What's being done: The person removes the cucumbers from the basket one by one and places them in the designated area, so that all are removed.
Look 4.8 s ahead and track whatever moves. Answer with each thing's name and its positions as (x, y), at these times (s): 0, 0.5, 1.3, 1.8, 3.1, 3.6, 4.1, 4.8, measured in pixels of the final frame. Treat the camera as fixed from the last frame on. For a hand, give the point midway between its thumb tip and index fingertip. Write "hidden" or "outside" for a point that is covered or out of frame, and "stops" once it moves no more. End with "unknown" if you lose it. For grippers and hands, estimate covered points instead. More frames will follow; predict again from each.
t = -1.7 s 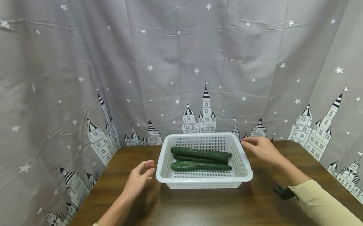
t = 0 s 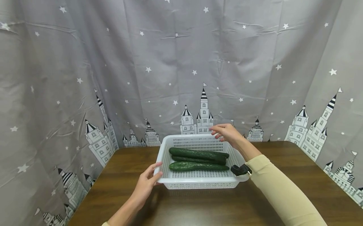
right hand: (203, 129) (197, 131) (190, 140) (190, 145) (192, 154) stops

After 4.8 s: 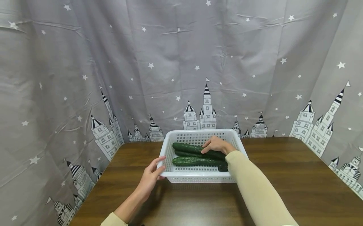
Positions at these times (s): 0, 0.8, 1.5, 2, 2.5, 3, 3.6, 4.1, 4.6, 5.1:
long dark green cucumber: (201, 150) (201, 150) (201, 150) (201, 150) (204, 142) (216, 132) (235, 126) (246, 126) (255, 127) (263, 129)
right hand: (194, 149) (194, 150) (195, 149) (195, 148) (198, 141) (209, 131) (228, 126) (239, 125) (247, 126) (255, 129)

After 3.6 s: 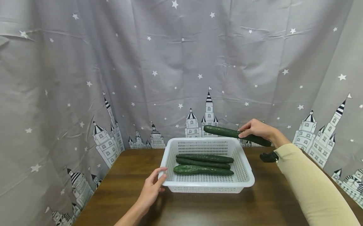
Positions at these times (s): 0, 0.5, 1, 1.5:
long dark green cucumber: (238, 134) (249, 134) (258, 136) (265, 138)
right hand: (231, 134) (241, 133) (249, 135) (257, 137)

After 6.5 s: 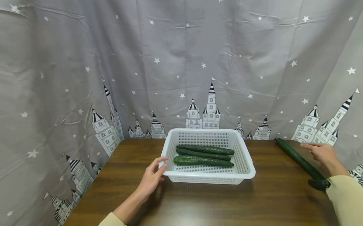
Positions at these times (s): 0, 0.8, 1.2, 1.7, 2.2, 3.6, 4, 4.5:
right hand: (292, 145) (261, 128) (250, 126) (232, 127) (217, 129) (203, 146) (203, 147) (204, 149)

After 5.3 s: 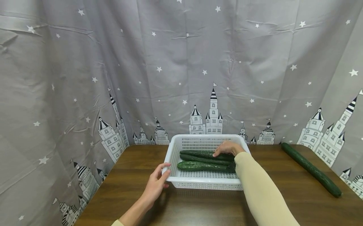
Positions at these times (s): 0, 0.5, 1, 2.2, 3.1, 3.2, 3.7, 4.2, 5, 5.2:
long dark green cucumber: (209, 154) (209, 154) (209, 154) (208, 152) (211, 148) (211, 147) (214, 143) (217, 138) (232, 133) (238, 133)
right hand: (207, 154) (206, 155) (206, 155) (205, 152) (207, 147) (207, 146) (211, 143) (214, 138) (228, 133) (233, 133)

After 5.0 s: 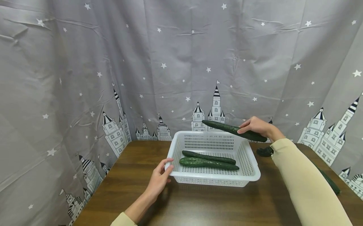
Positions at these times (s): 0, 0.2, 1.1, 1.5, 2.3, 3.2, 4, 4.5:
long dark green cucumber: (235, 131) (240, 131) (263, 135) (276, 143) hidden (294, 162) (293, 162) hidden
right hand: (231, 130) (235, 131) (259, 135) (270, 143) unknown

